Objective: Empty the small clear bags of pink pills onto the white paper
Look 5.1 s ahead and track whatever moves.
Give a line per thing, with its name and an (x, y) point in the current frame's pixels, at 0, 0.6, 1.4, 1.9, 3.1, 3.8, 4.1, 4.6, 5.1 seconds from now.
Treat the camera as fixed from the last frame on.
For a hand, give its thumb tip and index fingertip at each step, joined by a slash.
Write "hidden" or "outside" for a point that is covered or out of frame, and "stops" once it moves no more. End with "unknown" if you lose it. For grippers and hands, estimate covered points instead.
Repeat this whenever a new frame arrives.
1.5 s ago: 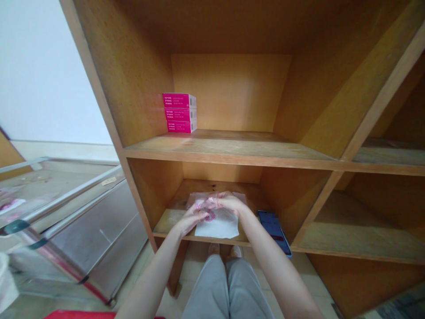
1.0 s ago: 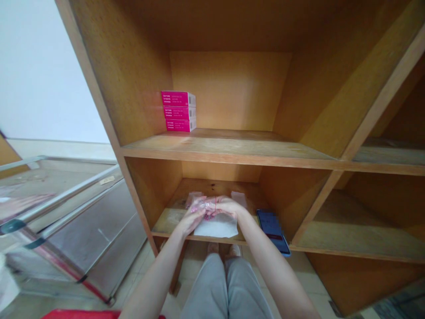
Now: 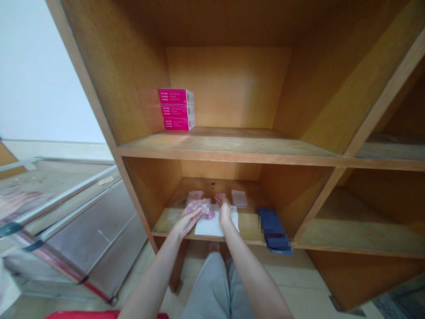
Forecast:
left hand: (200, 210)/(201, 201) (201, 210)/(203, 203) (210, 212)/(212, 206) (211, 211)/(211, 203) (206, 206)/(205, 198) (199, 207)/(200, 200) (200, 207)/(200, 199) (201, 208)/(203, 202) (200, 205)/(206, 202)
right hand: (224, 195)/(218, 193) (224, 198)/(215, 195) (219, 198)/(210, 197) (222, 198)/(212, 196) (223, 200)/(214, 198) (215, 198)/(216, 201) (205, 203)/(209, 202) (215, 201)/(216, 195) (218, 201)/(216, 196)

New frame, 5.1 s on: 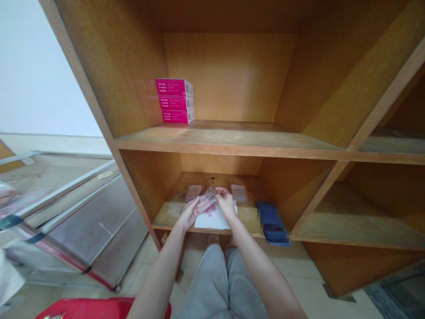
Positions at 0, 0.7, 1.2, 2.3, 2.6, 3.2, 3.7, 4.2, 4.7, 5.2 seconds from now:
small clear plastic pill bag: (207, 199) (207, 206) (208, 209) (206, 210) (205, 210) (205, 212) (208, 213) (217, 202) (212, 198) (236, 188)
left hand: (199, 199)/(206, 196) (203, 203)/(204, 201) (201, 203)/(200, 202) (203, 205)/(202, 203) (203, 205)/(203, 204) (204, 206)/(204, 206) (204, 205)/(204, 205) (202, 203)/(205, 202) (205, 207)/(206, 203) (202, 202)/(205, 198)
right hand: (217, 195)/(216, 190) (214, 200)/(211, 195) (213, 199)/(214, 205) (209, 203)/(210, 206) (208, 204)/(208, 206) (206, 206)/(206, 208) (210, 200)/(211, 204) (222, 189)/(220, 194) (219, 193)/(217, 187) (234, 184)/(238, 179)

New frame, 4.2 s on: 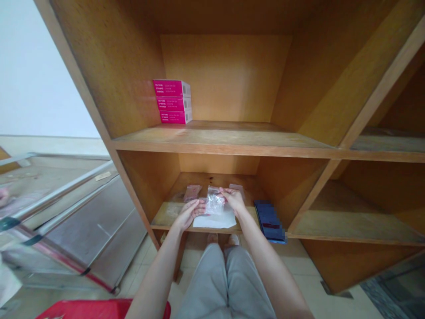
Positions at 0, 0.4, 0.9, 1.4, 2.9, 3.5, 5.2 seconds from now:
small clear plastic pill bag: (214, 201) (210, 197) (234, 188) (235, 190) (234, 189) hidden (237, 190)
right hand: (220, 189)/(218, 194) (216, 192)/(214, 187) (232, 183)/(235, 179) (237, 189)/(240, 183) (231, 191)/(234, 183) (228, 191)/(232, 183) (229, 197)/(227, 189)

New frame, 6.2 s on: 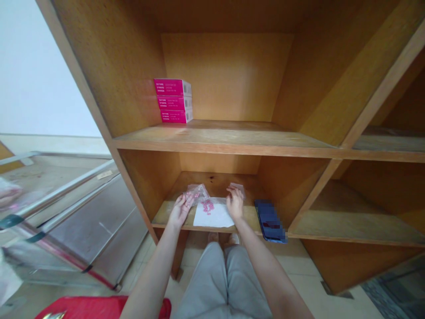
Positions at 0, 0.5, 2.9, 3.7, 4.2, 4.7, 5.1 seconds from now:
left hand: (186, 197)/(184, 197) (186, 198)/(184, 197) (194, 203)/(193, 203) (190, 199)/(188, 193) (189, 199)/(187, 193) (196, 206)/(196, 192) (196, 205)/(195, 194)
right hand: (231, 197)/(226, 191) (208, 195)/(205, 193) (202, 196)/(204, 197) (201, 193)/(200, 193) (200, 198)/(199, 200) (200, 202)/(198, 200) (199, 203)/(196, 199)

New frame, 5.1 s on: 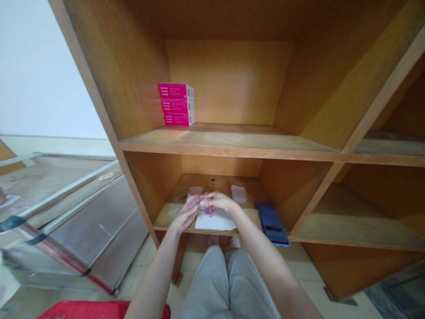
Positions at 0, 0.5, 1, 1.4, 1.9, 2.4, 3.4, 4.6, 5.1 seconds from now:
right hand: (202, 205)/(198, 201) (202, 206)/(197, 202) (219, 190)/(216, 190) (222, 193)/(217, 190) (223, 192)/(216, 191) (221, 194)/(213, 193) (225, 197)/(224, 194) (213, 211)/(212, 212) (212, 215)/(210, 214)

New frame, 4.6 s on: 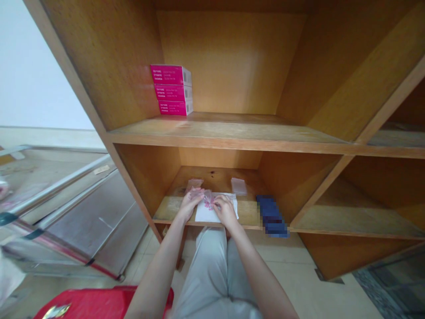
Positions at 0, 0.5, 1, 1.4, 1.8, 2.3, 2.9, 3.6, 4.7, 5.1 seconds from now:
small clear plastic pill bag: (205, 196) (204, 197) (204, 193) (210, 196) (209, 197) (208, 198) (207, 207) (208, 206) (206, 212) (205, 214)
left hand: (202, 197)/(201, 190) (202, 197)/(200, 190) (202, 196)/(200, 188) (206, 198)/(203, 186) (202, 198)/(203, 192) (198, 192)/(202, 190) (202, 199)/(203, 199) stops
right hand: (213, 204)/(212, 205) (212, 207)/(210, 207) (219, 198)/(217, 198) (216, 193)/(215, 195) (218, 192)/(218, 194) (219, 192)/(218, 193) (210, 196)/(210, 200) (215, 196)/(215, 203) (210, 198)/(209, 203) (206, 200)/(206, 201)

